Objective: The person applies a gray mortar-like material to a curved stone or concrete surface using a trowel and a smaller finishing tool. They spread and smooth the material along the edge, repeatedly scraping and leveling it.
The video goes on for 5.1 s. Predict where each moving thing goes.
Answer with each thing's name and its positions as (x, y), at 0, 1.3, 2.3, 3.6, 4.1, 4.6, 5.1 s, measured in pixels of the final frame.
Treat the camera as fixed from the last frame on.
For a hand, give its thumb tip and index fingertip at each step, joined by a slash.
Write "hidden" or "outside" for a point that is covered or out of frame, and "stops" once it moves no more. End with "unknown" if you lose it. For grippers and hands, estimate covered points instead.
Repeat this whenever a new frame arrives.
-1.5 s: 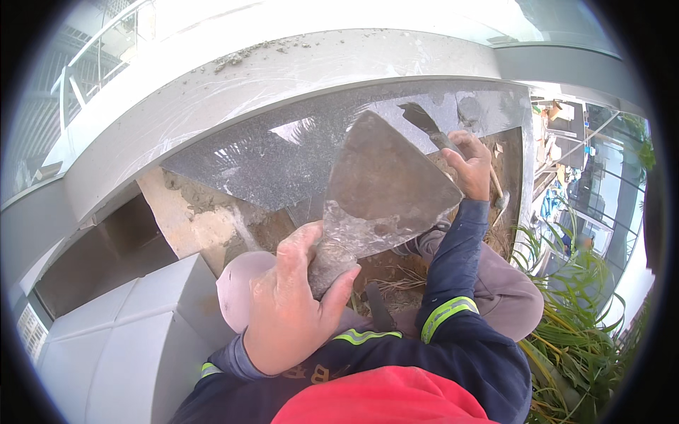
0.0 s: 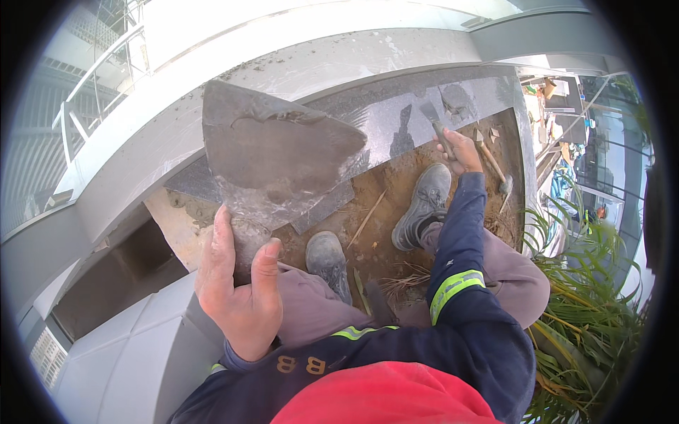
wide metal putty knife: (260, 185) (253, 182) (248, 171) (122, 235) (132, 241) (136, 238) (140, 236)
narrow metal putty knife: (438, 126) (359, 134) (314, 124) (293, 138) (297, 140) (294, 136) (303, 138)
left hand: (267, 241)/(219, 207) (250, 225)/(212, 186) (260, 236)/(233, 188) (151, 280)/(127, 235) (162, 278)/(130, 231) (163, 278)/(133, 229) (170, 281)/(136, 230)
right hand: (447, 125)/(439, 126) (374, 146)/(369, 135) (334, 147)/(335, 126) (304, 156)/(296, 138) (309, 156)/(299, 138) (305, 155)/(298, 137) (315, 149)/(306, 132)

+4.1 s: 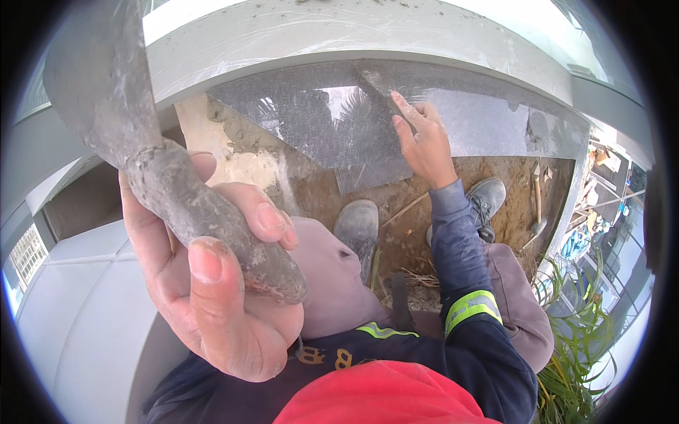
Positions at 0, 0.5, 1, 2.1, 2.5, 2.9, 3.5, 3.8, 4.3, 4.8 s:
wide metal putty knife: (143, 157) (153, 154) (163, 151) (157, 156) (167, 149) (152, 148) (319, 264) outside outside outside
narrow metal putty knife: (387, 95) (382, 89) (394, 96) (395, 109) (438, 92) (330, 122) (543, 152) (554, 148) (543, 164) (548, 134)
left hand: (191, 250)/(146, 139) (194, 254)/(153, 135) (210, 267)/(158, 138) (211, 271)/(159, 135) (203, 254)/(161, 135) (201, 264)/(155, 130) (402, 341)/(277, 171) (402, 102)/(281, 6) (468, 48)/outside (444, 12)/outside
right hand: (394, 118)/(391, 94) (386, 114)/(386, 92) (404, 113)/(399, 91) (408, 124)/(403, 105) (445, 95)/(441, 95) (348, 124)/(351, 116) (551, 176)/(552, 168) (560, 157)/(556, 153) (549, 173)/(546, 170) (554, 143)/(550, 139)

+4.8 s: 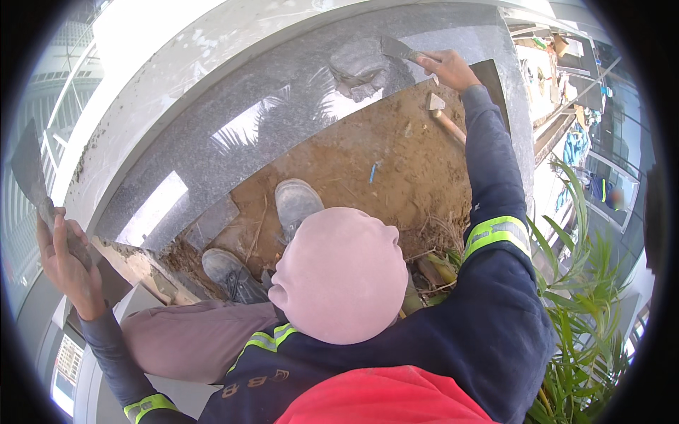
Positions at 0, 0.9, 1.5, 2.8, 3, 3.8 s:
wide metal putty knife: (45, 204) (39, 217) (63, 340) (87, 387) (91, 393) (103, 401)
narrow metal putty knife: (412, 55) (334, 79) (117, 217) (134, 192) (127, 195) (129, 201)
right hand: (421, 62)/(423, 59) (341, 87)/(346, 78) (125, 211)/(120, 203) (150, 211)/(141, 189) (141, 211)/(133, 189) (142, 220)/(135, 197)

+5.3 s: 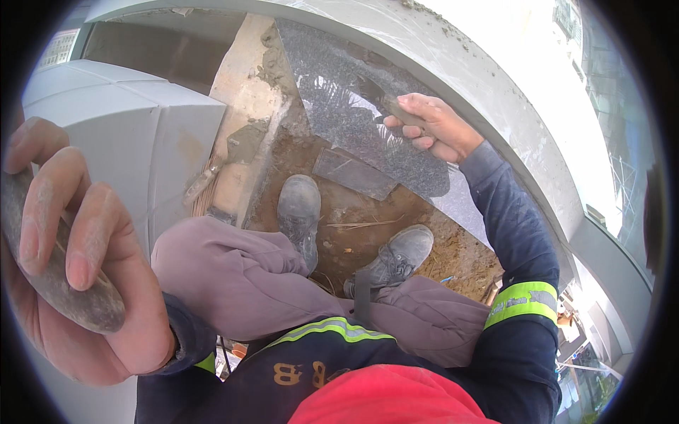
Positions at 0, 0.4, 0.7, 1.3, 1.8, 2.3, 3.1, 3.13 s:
wide metal putty knife: (27, 228) (60, 241) (34, 196) (25, 206) (42, 146) (27, 151) hidden hidden
narrow metal putty knife: (388, 103) (415, 97) (359, 65) (328, 58) (320, 57) (304, 43) (325, 76) (333, 75)
right hand: (405, 102)/(392, 104) (429, 100)/(420, 101) (372, 69)/(367, 74) (315, 92)/(333, 63) (301, 85)/(317, 55) (291, 77)/(309, 50) (317, 86)/(328, 66) (332, 83)/(338, 67)

